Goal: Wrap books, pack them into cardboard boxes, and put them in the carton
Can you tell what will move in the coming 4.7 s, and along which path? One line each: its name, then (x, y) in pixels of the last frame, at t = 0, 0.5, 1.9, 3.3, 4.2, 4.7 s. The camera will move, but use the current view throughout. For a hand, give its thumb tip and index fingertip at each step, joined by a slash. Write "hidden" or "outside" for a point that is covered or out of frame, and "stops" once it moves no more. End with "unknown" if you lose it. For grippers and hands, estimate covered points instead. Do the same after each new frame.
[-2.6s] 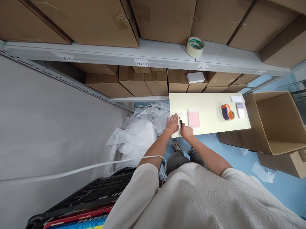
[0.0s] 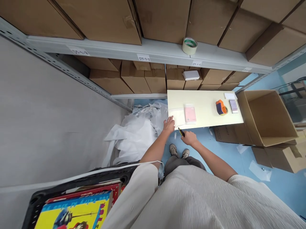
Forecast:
black and yellow utility knife: (182, 132) (200, 116) (229, 60) (235, 58) stops
white foam wrap offcut: (172, 114) (172, 114) (172, 114) (174, 118) (171, 116) (162, 118)
left hand: (174, 127)/(175, 125) (173, 127)/(174, 125) (176, 121)/(175, 120) (172, 111)/(174, 111) (173, 122)/(174, 117) (160, 118)/(161, 118)
right hand: (184, 136)/(184, 136) (201, 117)/(200, 119) (232, 62)/(230, 57) (180, 109)/(179, 110) (180, 121)/(179, 117) (181, 120)/(180, 117)

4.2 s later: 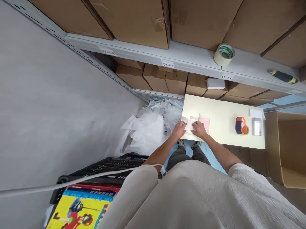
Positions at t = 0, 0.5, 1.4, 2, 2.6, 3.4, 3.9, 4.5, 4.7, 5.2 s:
pink book in white foam wrap: (205, 123) (205, 124) (204, 125) (204, 124) (195, 121) (189, 106) (191, 107) (194, 109) stops
white foam wrap offcut: (184, 123) (174, 123) hidden hidden hidden hidden hidden hidden hidden hidden
left hand: (185, 130)/(187, 125) (172, 124)/(174, 124) (196, 129)/(199, 126) (199, 124)/(201, 124) (190, 122)/(188, 117) (187, 124)/(185, 118) (187, 124)/(187, 118) (204, 125)/(205, 120) (209, 128)/(211, 123) (191, 153)/(189, 145)
right hand: (192, 130)/(192, 126) (193, 130)/(192, 126) (207, 128)/(208, 124) (207, 122)/(206, 123) (199, 125)/(199, 124) (194, 110)/(193, 108) unknown

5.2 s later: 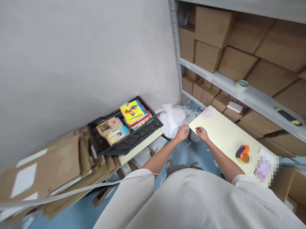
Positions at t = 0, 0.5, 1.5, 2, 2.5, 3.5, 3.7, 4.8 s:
small cardboard box with white labels: (41, 173) (41, 173) (48, 177) (30, 180) (72, 145) (213, 135) (217, 138) (213, 134)
left hand: (187, 131)/(190, 126) (134, 153)/(135, 145) (15, 201)/outside outside (35, 172)/(18, 169) (194, 132)/(195, 126) (200, 133)/(201, 127) (203, 125)/(204, 123)
right hand: (197, 131)/(195, 130) (139, 142)/(138, 141) (69, 177)/(70, 168) (60, 177)/(58, 170) (94, 152)/(96, 144) (222, 154)/(226, 150) (224, 158)/(229, 154) (225, 144)/(227, 143)

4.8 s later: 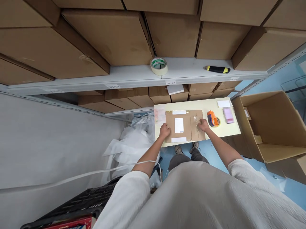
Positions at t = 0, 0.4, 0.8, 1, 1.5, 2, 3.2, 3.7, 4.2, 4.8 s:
small cardboard box with white labels: (185, 126) (184, 127) (186, 113) (186, 112) (191, 113) (191, 115) (192, 122) stops
orange and blue tape dispenser: (213, 119) (213, 119) (213, 119) (213, 119) (213, 119) (213, 119) (213, 119) (211, 118) (210, 117) (217, 107)
left hand: (169, 129)/(167, 125) (168, 127)/(165, 124) (168, 115)/(166, 114) (171, 115)/(167, 110) (178, 120)/(175, 110) (178, 119)/(177, 115) (182, 123)/(181, 116) (190, 126)/(191, 118) stops
right hand: (199, 124)/(199, 121) (200, 119)/(203, 117) (205, 110)/(207, 109) unknown

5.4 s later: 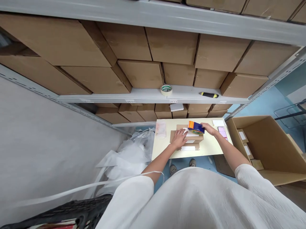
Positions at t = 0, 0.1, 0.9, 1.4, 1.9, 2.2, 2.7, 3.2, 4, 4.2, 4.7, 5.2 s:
orange and blue tape dispenser: (196, 127) (197, 127) (204, 125) (200, 126) (197, 128) (195, 129) (191, 129) (187, 129) (189, 129) (191, 129) (216, 130) (215, 130)
left hand: (186, 140)/(188, 133) (186, 139)/(187, 132) (188, 127)/(186, 123) (184, 128)/(182, 123) (178, 129)/(174, 125) (172, 130)/(168, 126) (170, 131)/(166, 128) (173, 132)/(170, 130) (183, 138)/(183, 125) stops
right hand: (202, 127)/(201, 127) (202, 127)/(202, 128) (201, 127)/(201, 129) (199, 136)/(195, 128) (200, 137)/(197, 131) (202, 136)/(199, 130) (202, 135)/(199, 129) (200, 134)/(198, 129) (199, 134)/(197, 129) (201, 135)/(198, 129) (225, 134)/(221, 131) (221, 135)/(217, 131)

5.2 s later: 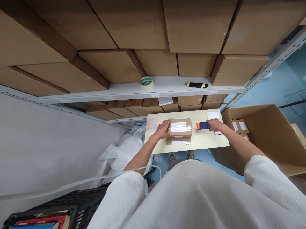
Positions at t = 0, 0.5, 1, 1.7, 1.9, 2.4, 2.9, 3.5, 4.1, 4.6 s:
small cardboard box with white labels: (180, 130) (180, 130) (180, 131) (181, 131) (181, 131) (179, 131) (177, 127) (176, 124) (177, 121) (174, 128)
orange and blue tape dispenser: (203, 126) (197, 125) (201, 127) (201, 125) (200, 125) (201, 129) stops
left hand: (171, 134)/(171, 121) (173, 135)/(172, 120) (173, 135)/(171, 120) (172, 135)/(172, 121) (172, 135)/(172, 121) (176, 124)/(171, 118) (165, 120)/(166, 117) (166, 131)/(166, 126) unknown
right hand: (212, 130)/(208, 126) (203, 129)/(201, 125) (200, 132)/(204, 129) (202, 131)/(202, 129) (201, 129)/(202, 127) (182, 125)/(189, 119) (188, 119)/(189, 115) (189, 128)/(191, 128) (191, 119)/(193, 117) (194, 123)/(192, 124)

